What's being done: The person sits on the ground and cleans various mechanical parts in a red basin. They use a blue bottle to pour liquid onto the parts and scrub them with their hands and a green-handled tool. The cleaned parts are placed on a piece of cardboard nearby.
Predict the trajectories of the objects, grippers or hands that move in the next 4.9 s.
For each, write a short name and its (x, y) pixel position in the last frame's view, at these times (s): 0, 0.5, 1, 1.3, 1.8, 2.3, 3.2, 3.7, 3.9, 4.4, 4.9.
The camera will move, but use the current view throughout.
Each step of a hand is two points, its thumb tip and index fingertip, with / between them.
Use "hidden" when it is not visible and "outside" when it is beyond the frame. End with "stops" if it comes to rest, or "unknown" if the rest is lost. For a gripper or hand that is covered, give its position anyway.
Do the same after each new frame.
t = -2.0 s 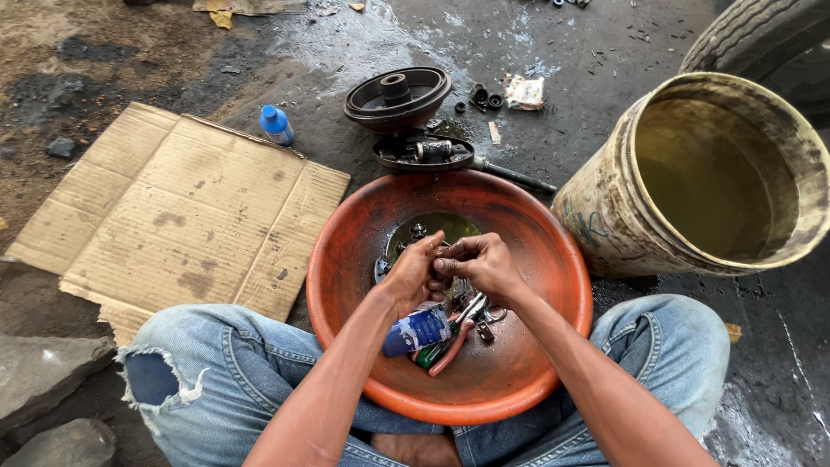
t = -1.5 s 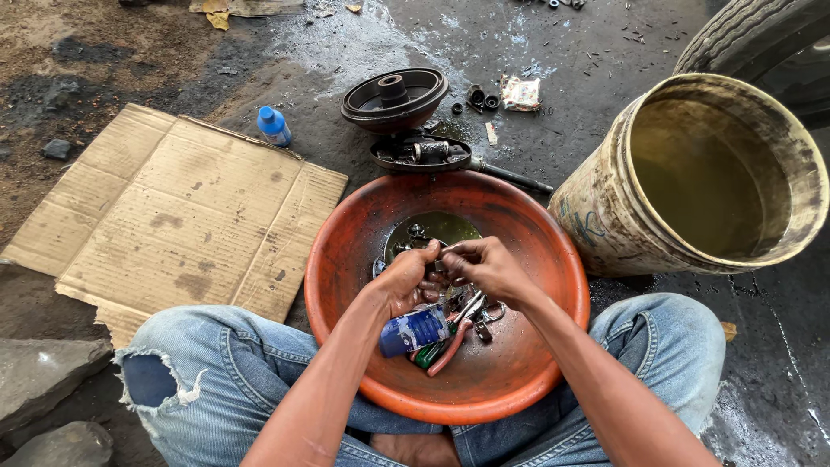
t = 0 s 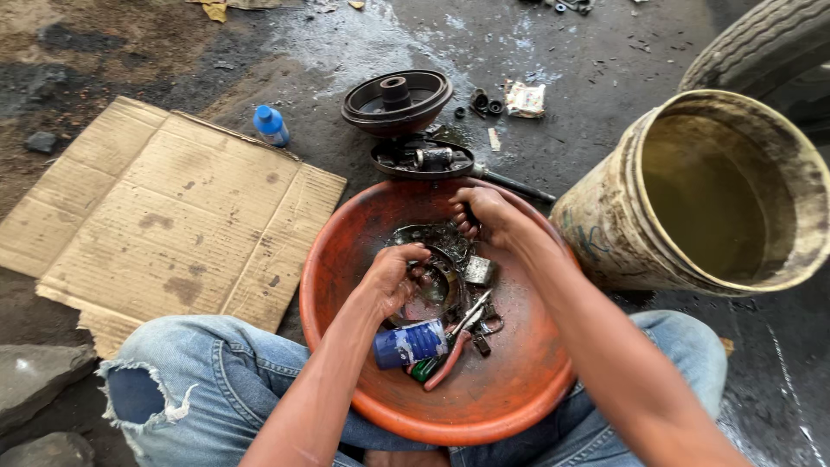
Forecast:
dark scrubbing pad: (479, 270) (479, 270) (479, 268) (478, 242) (441, 267) (445, 256) (449, 262) (470, 243) (456, 245) (437, 268) (440, 261)
left hand: (427, 248)/(424, 248) (424, 247)/(434, 253) (418, 245)/(434, 253) (417, 233)/(423, 251) (420, 238)/(432, 250) (419, 240)/(426, 251) (422, 243)/(437, 251) (413, 237)/(420, 251) stops
right hand: (453, 192)/(444, 200) (464, 263)/(464, 238) (500, 275)/(494, 249) (462, 251)/(467, 234) (431, 266)/(434, 260) (438, 254)/(439, 251) (441, 259)/(440, 246) (468, 252)/(475, 239) (442, 252)/(444, 243) (429, 269)/(425, 251) (434, 263)/(433, 249)

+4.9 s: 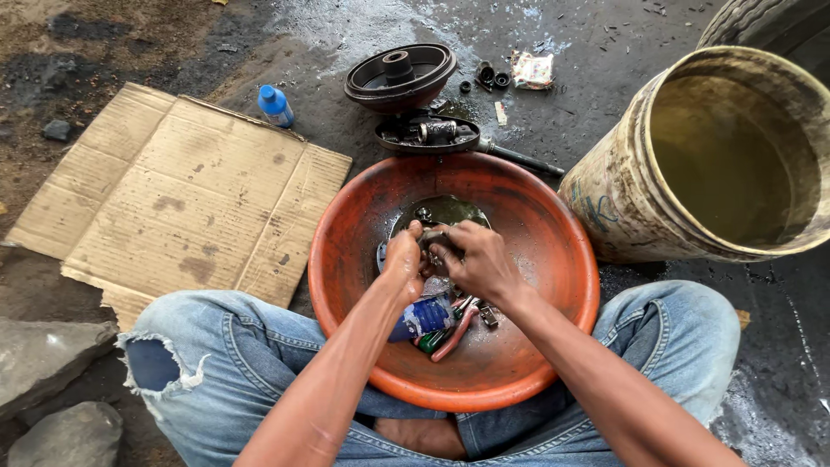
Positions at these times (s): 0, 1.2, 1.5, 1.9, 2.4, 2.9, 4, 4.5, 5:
cut-open blue bottle with label: (420, 318) (420, 318) (420, 318) (420, 318) (420, 318) (529, 288) hidden (716, 120) (558, 263)
round metal nut: (425, 237) (431, 241) (433, 242) (433, 246) (413, 234) (419, 242) (440, 233) (445, 243) (443, 241)
dark scrubbing pad: (442, 243) hidden hidden (463, 240) (475, 243) (487, 246) stops
left hand: (416, 223)/(432, 231) (424, 221)/(433, 236) (427, 222)/(443, 242) (435, 225)/(447, 235) (423, 237)/(423, 224) (412, 213)/(432, 229) (440, 229)/(440, 223) (444, 229)/(442, 230) (443, 222)/(456, 230)
right hand: (437, 245)/(436, 231) (431, 252)/(417, 232) (450, 260)/(432, 248) (464, 242)/(447, 234) (451, 271)/(464, 267) (497, 262)/(498, 252) (676, 173)/(673, 156) (690, 106)/(734, 106) (496, 262)/(496, 241)

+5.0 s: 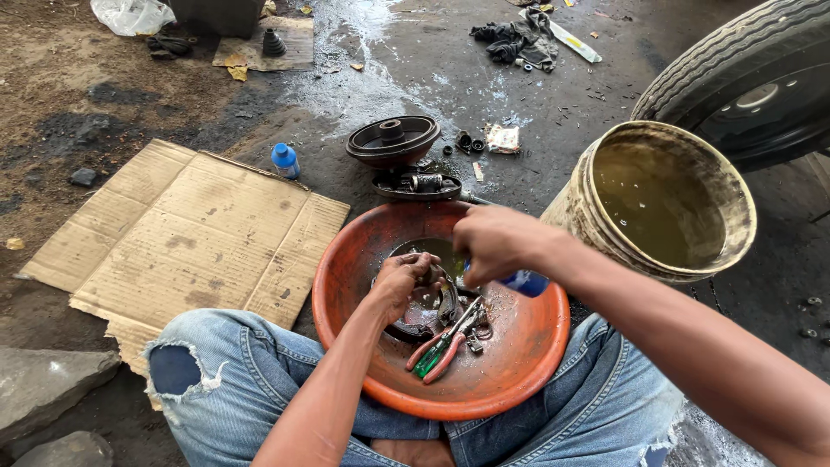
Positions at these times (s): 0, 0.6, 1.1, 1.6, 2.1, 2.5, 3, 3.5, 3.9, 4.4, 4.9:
cut-open blue bottle with label: (521, 279) (467, 263) (473, 263) (471, 258) (467, 233) (471, 236) (482, 238) (486, 237) (486, 241) (484, 246) (481, 249)
round metal nut: (427, 270) (421, 267) (417, 265) (411, 252) (298, 217) (290, 224) (281, 233) stops
small dark metal clip: hidden hidden hidden hidden hidden hidden hidden hidden (452, 290) (457, 281) (424, 262)
left hand: (427, 256)/(437, 263) (432, 276)/(429, 268) (414, 265)/(425, 247) (410, 252)/(411, 240) (292, 213)/(290, 210) (295, 200)/(288, 196) (467, 326)/(472, 317) (470, 303)/(472, 294) (452, 285)/(452, 289) (457, 288)/(467, 286) (435, 262)/(438, 271)
right hand: (472, 280)/(471, 264) (457, 266)/(473, 258) (465, 267)/(481, 264) (463, 259)/(480, 258) (461, 244)/(475, 237) (466, 240)/(481, 234) (472, 240)/(487, 237) (477, 240)/(491, 237) (476, 244)/(489, 241) stops

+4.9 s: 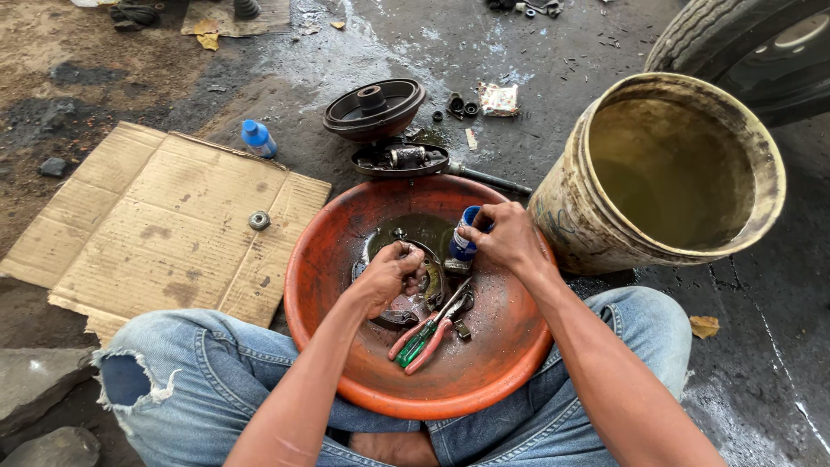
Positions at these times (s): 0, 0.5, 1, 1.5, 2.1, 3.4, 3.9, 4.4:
cut-open blue bottle with label: (467, 235) (467, 238) (464, 238) (468, 241) (467, 242) hidden (475, 252) (481, 264)
small dark metal clip: (406, 250) (410, 258) (404, 251) (405, 248) (383, 240) (416, 261) (406, 253) (403, 251)
left hand: (418, 250)/(422, 260) (416, 265)/(426, 249) (410, 240)/(410, 247) (407, 258)/(414, 237) (395, 233)/(393, 239) (409, 248)/(423, 254) (408, 239)/(421, 242) (412, 261)/(412, 241)
right hand: (461, 232)/(475, 230) (460, 235)/(474, 232) (460, 237)/(473, 233) (460, 239)/(473, 228) (460, 240)/(472, 230) (449, 274)/(439, 263) (464, 270)/(478, 262) (471, 264)/(485, 261)

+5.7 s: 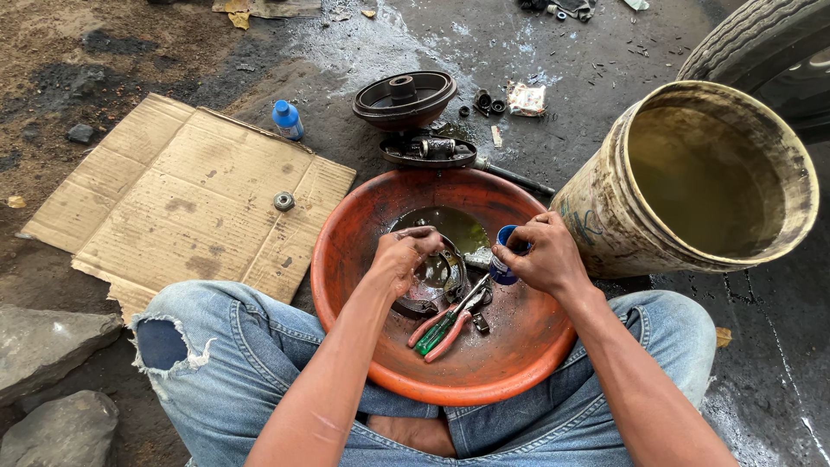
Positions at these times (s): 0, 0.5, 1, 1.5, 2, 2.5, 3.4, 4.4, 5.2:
cut-open blue bottle with label: (506, 256) (499, 260) (480, 277) (483, 268) (485, 267) (482, 267) (554, 288) (505, 236) (504, 239)
small dark metal clip: hidden (441, 247) (453, 246) (469, 243) (467, 247) (468, 247) (440, 248) (432, 228) (280, 209)
left hand: (433, 239)/(434, 228) (440, 242)/(443, 231) (460, 254)/(458, 238) (460, 248)/(461, 242) (464, 264)/(467, 249) (459, 257)/(465, 248) (435, 256)/(452, 240) (436, 236)/(430, 227) (269, 198)/(263, 193)
right hand: (498, 250)/(511, 250) (490, 254)/(494, 234) (468, 278)/(463, 242) (472, 259)/(476, 230) (477, 256)/(481, 237) (477, 256)/(481, 235) (506, 265)/(510, 265) (493, 229)/(498, 217) (493, 233)/(497, 220)

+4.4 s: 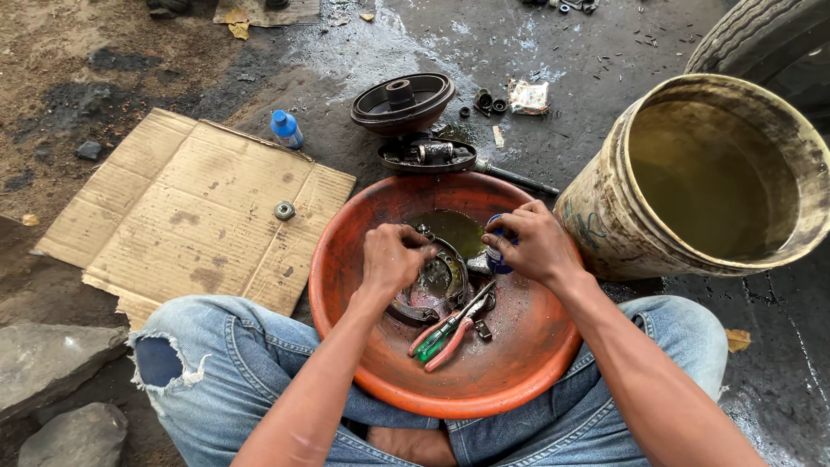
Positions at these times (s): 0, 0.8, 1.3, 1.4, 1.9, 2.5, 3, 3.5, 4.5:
cut-open blue bottle with label: (501, 246) (499, 249) (492, 250) (496, 250) (519, 256) hidden hidden (458, 266) (430, 228)
small dark metal clip: (425, 241) (277, 225) (268, 223) stops
small greasy metal part: hidden hidden hidden hidden (425, 256) (420, 246) (438, 263) (438, 276) (401, 245)
left hand: (430, 249)/(423, 240) (265, 213)/(260, 209) (435, 281)/(437, 263) (464, 322)/(475, 303) (438, 264)/(431, 258) (435, 249)/(433, 254) (445, 263)/(446, 268) (440, 280)/(446, 269) (409, 255)/(404, 230)
right hand: (487, 241)/(492, 228) (488, 244)/(492, 230) (483, 240)/(487, 228) (483, 240)/(487, 226) (492, 240)/(504, 231) (453, 271)/(443, 268) (485, 278)/(494, 272) (486, 268)/(475, 259) (474, 272)/(479, 260)

